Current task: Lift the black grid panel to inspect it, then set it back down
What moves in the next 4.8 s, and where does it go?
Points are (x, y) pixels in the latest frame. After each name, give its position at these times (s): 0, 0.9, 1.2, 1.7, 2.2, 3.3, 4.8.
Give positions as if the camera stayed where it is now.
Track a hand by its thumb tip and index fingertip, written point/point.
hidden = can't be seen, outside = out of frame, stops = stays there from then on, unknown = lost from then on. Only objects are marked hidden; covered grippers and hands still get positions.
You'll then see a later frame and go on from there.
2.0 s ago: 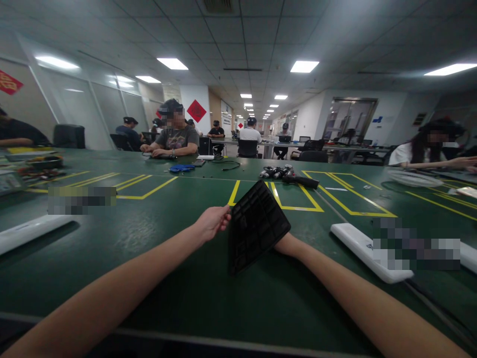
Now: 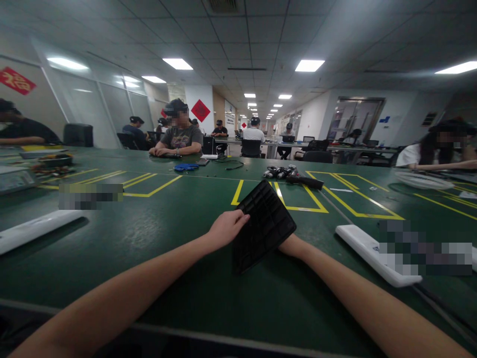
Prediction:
black grid panel: (263, 225) (263, 226) (262, 225) (185, 190) (164, 203) (166, 202) hidden
left hand: (247, 217)/(242, 226) (245, 218)/(243, 215) (250, 233)/(248, 220) (191, 194)/(178, 199) (191, 195)/(197, 190) (238, 218)/(240, 214) unknown
right hand: (259, 232)/(250, 216) (259, 229)/(248, 215) (257, 234)/(247, 217) (300, 212)/(303, 204) (294, 210)/(300, 201) (289, 210)/(291, 200) (296, 214)/(298, 209)

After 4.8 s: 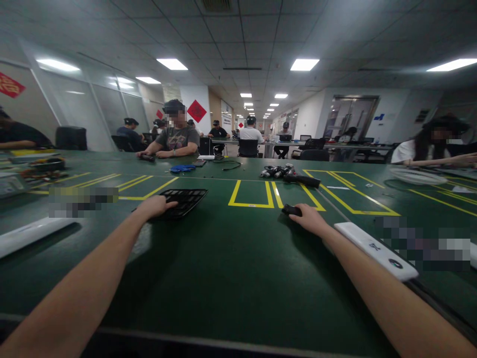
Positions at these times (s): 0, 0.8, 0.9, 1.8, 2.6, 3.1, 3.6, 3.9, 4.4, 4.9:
black grid panel: hidden (253, 221) (258, 225) (256, 229) (253, 231) (253, 230) (253, 229) (252, 231) (212, 194) (149, 206)
small black plastic part: (292, 210) hidden hidden hidden hidden hidden hidden hidden (278, 206) (296, 210)
right hand: (291, 215)/(293, 209) (262, 235)/(257, 221) (262, 237)/(254, 225) (255, 235)/(245, 227) (252, 237)/(243, 229) (253, 237)/(244, 229) (253, 238)/(242, 229) (252, 237)/(241, 226) (279, 213)/(279, 207) (294, 211)/(303, 206)

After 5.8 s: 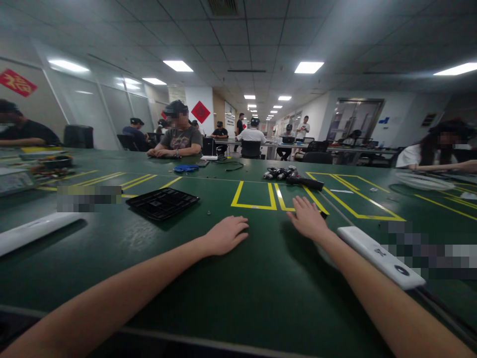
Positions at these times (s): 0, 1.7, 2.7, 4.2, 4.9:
black grid panel: (162, 203) (210, 186) (261, 221) (266, 228) (265, 228)
small black plastic part: (322, 215) (285, 209) hidden hidden hidden
left hand: (246, 235)/(247, 226) (207, 192)/(203, 198) (258, 225)/(256, 214) (248, 225)/(248, 224) (245, 224)/(247, 227)
right hand: (288, 213)/(292, 200) (284, 214)/(284, 206) (269, 233)/(263, 218) (261, 236)/(250, 226) (262, 235)/(250, 224)

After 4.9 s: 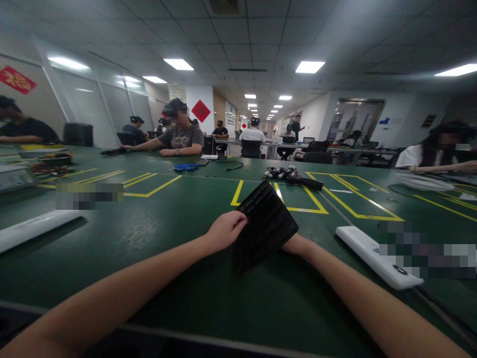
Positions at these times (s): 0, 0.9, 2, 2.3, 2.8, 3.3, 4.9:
black grid panel: (265, 226) (265, 226) (170, 205) (157, 202) (163, 201) stops
right hand: (262, 233)/(250, 222) (261, 234)/(249, 222) (305, 213)/(310, 211) (301, 210)/(310, 207) (268, 225)/(272, 215) (250, 242)/(251, 226) (306, 215)/(311, 213)

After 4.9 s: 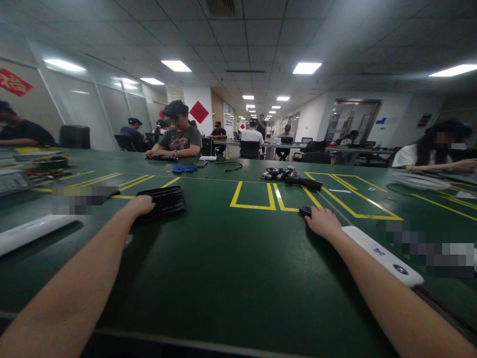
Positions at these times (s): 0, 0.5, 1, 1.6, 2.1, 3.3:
black grid panel: (160, 202) (166, 200) (173, 197) (258, 221) (256, 231) (254, 231)
right hand: (306, 216)/(311, 214) (305, 216)/(310, 213) (297, 213)/(299, 206) (263, 232)/(256, 219) (254, 237)/(244, 221) (253, 238)/(241, 221)

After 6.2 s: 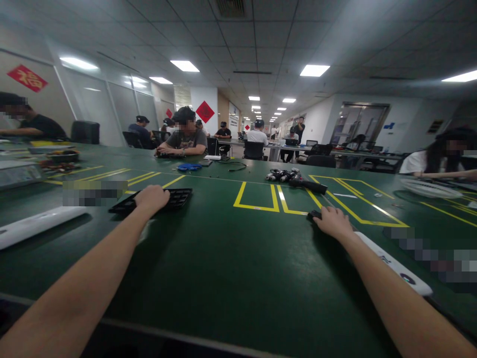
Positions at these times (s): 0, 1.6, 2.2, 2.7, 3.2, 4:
black grid panel: (154, 201) (151, 201) (158, 201) (164, 201) (266, 213) (271, 229)
small black plastic part: (315, 216) (313, 217) (314, 215) (314, 216) (283, 223) hidden
left hand: (173, 190)/(170, 196) (212, 209)/(210, 210) unknown
right hand: (315, 216)/(321, 212) (312, 219)/(318, 217) (315, 220)/(319, 217) (317, 220)/(318, 212) (275, 229)/(268, 213) (264, 232)/(252, 220)

